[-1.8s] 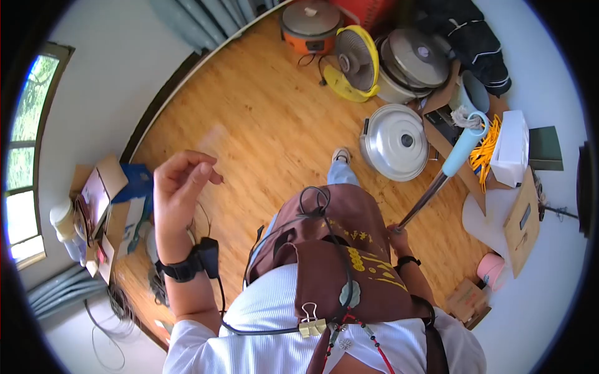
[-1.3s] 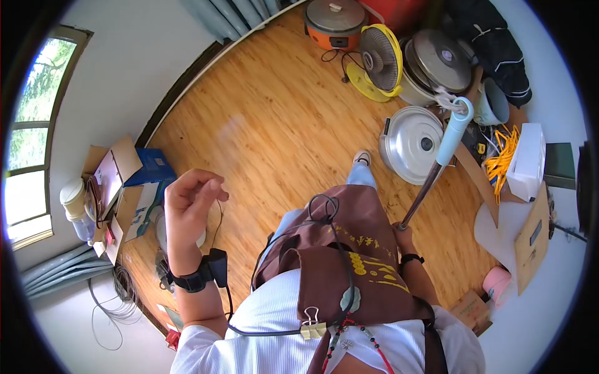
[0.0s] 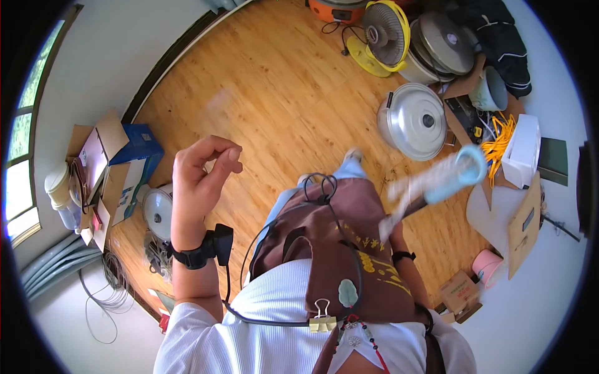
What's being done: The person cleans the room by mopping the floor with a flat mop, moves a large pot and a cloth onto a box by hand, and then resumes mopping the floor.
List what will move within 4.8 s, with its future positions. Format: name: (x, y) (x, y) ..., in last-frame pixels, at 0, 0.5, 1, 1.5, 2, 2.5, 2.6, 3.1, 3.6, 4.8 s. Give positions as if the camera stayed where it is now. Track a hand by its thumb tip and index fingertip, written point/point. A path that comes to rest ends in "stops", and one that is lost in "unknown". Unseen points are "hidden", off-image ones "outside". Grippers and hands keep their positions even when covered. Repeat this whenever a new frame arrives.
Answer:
flat mop with metal pole and light blue head: (404, 213) (420, 198) (402, 192) (416, 173) (394, 163) (351, 305) (341, 319) (355, 342) (411, 300) (392, 242)
left hand: (240, 153)/(239, 155) (210, 159)/(213, 163) (228, 169)/(228, 168) unknown
right hand: (383, 217)/(382, 216) (393, 206)/(392, 207) (381, 206)/(383, 206) (354, 169)/(355, 164) (336, 148)/(339, 148) (327, 253)/(330, 256) (322, 268)/(325, 271) (346, 292)/(348, 293) (397, 263)/(399, 261) (386, 230)/(387, 227)

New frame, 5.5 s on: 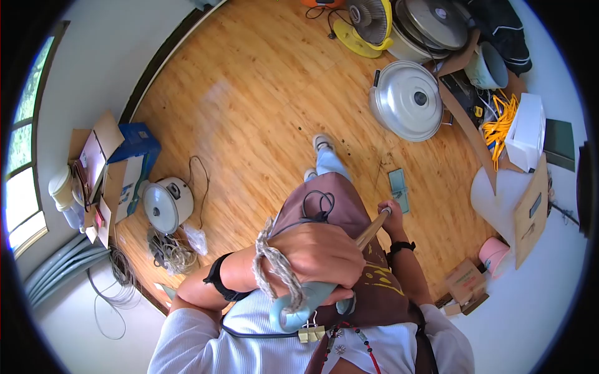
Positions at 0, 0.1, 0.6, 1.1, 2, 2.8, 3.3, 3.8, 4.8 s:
flat mop with metal pole and light blue head: (378, 222) (378, 221) (389, 214) (399, 217) (440, 203) (313, 275) (307, 331) (461, 263) (269, 344)
left hand: (348, 287)/(338, 282) (351, 285)/(341, 282) (382, 277)/(370, 273) (401, 297)/(387, 292) (420, 321)/(417, 308) outside outside (439, 340)/(437, 337) outside
right hand: (380, 209)/(382, 207) (380, 208)/(381, 207) (384, 208)/(384, 206) (388, 210)/(390, 209) (414, 188)/(414, 188) (297, 233)/(301, 234) (287, 283)/(287, 280) (446, 226)/(448, 227) (259, 300)/(259, 299)

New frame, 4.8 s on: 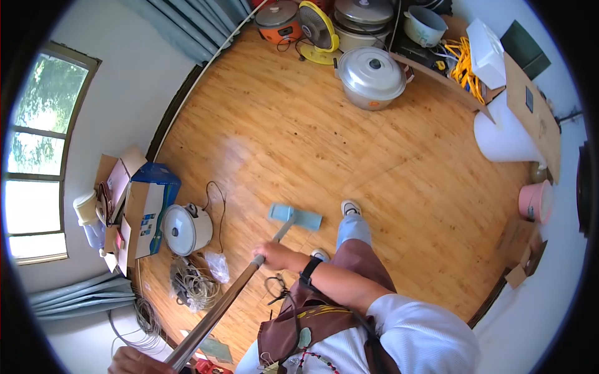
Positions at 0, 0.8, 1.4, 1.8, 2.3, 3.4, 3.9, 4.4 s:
flat mop with metal pole and light blue head: (253, 267) (315, 126) (219, 300) (208, 216) (244, 147) hidden (465, 158) (403, 253)
left hand: outside (227, 181)/(219, 187) (150, 361)/(148, 361) (127, 341)/(124, 330) (188, 222)/(185, 229) unknown
right hand: (261, 259)/(261, 258) (322, 143)/(323, 144) (244, 295)/(241, 294) (242, 213)/(240, 214) (268, 153)/(268, 153) unknown

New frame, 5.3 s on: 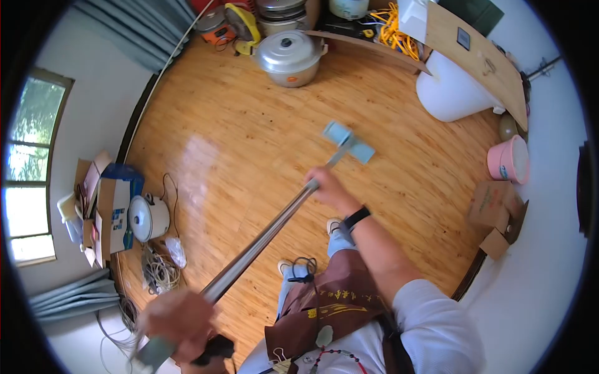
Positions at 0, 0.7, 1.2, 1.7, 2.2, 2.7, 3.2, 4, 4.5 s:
flat mop with metal pole and light blue head: (305, 193) (310, 222) (237, 335) (257, 220) (289, 193) (226, 320) (193, 332) (157, 245) (176, 182)
left hand: (199, 340)/(186, 332) (228, 344)/(220, 340) outside (141, 364)/(139, 358) (155, 282)/(155, 281) outside (116, 363)/(120, 362) (97, 203)/(99, 207) (159, 88)/(160, 89)
right hand: (308, 188)/(309, 186) (305, 233)/(307, 228) (225, 346)/(222, 343) (219, 232)/(217, 233) (245, 192)/(243, 192) (195, 322)/(194, 323) (215, 277)/(214, 270) (288, 155)/(287, 156) (295, 90)/(293, 92)

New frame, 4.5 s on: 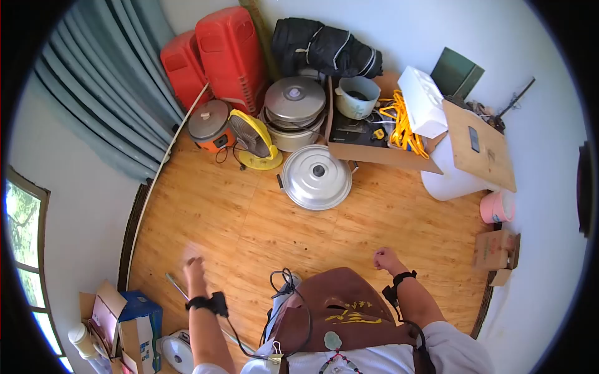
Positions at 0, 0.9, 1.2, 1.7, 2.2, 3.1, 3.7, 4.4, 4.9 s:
large silver pot with black-knobbed lid: (316, 177) (315, 180) (313, 184) (262, 187) (308, 129) (391, 95) (389, 87) (381, 68) (371, 57)
rolled black cloth with white trim: (325, 50) (325, 50) (325, 50) (325, 50) (325, 50) (325, 50) (325, 50) (333, 33) (333, 26)
left hand: (200, 258)/(199, 257) (279, 187)/(278, 190) (273, 192)/(273, 193) (196, 201)/(195, 201) (241, 123)/(241, 125) (348, 66)/(351, 77) (358, 55)/(361, 70) (344, 44)/(349, 49) (335, 26)/(339, 30)
right hand: (375, 257)/(374, 259) (352, 169)/(353, 169) (351, 176)/(352, 176) (314, 173)/(315, 174) (364, 115)/(364, 117) (432, 101)/(431, 104) (426, 94)/(424, 97) (422, 76)/(422, 79) (410, 61)/(409, 66)

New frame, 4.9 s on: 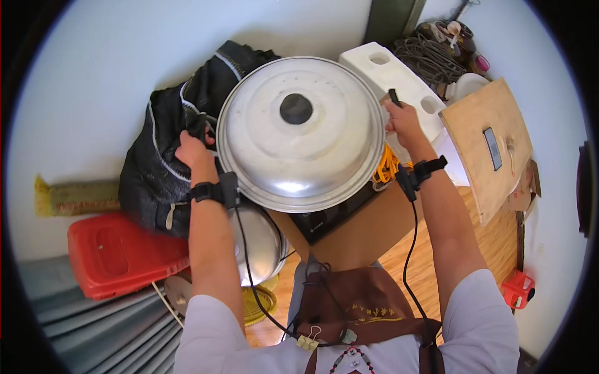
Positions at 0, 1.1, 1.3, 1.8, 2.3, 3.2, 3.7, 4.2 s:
large silver pot with black-knobbed lid: (300, 134) (299, 128) (298, 127) (292, 132) (272, 138) (303, 132) (278, 150) (268, 155)
rolled black cloth with white trim: (183, 136) (186, 127) (184, 127) (183, 127) (129, 157) (177, 212) (173, 208) (173, 208)
left hand: (186, 128)/(200, 125) (232, 75)/(218, 51) (248, 80)/(235, 56) (164, 79)/(161, 78) (80, 173)/(77, 167) (204, 152)/(198, 159) (221, 151)/(217, 158) (208, 156)/(206, 164)
right hand: (387, 99)/(386, 108) (383, 111)/(384, 121) (383, 112)/(385, 121) (379, 108)/(381, 118) (355, 90)/(358, 98) (358, 74)/(360, 82) (357, 74)/(359, 82) (351, 83)/(354, 90)

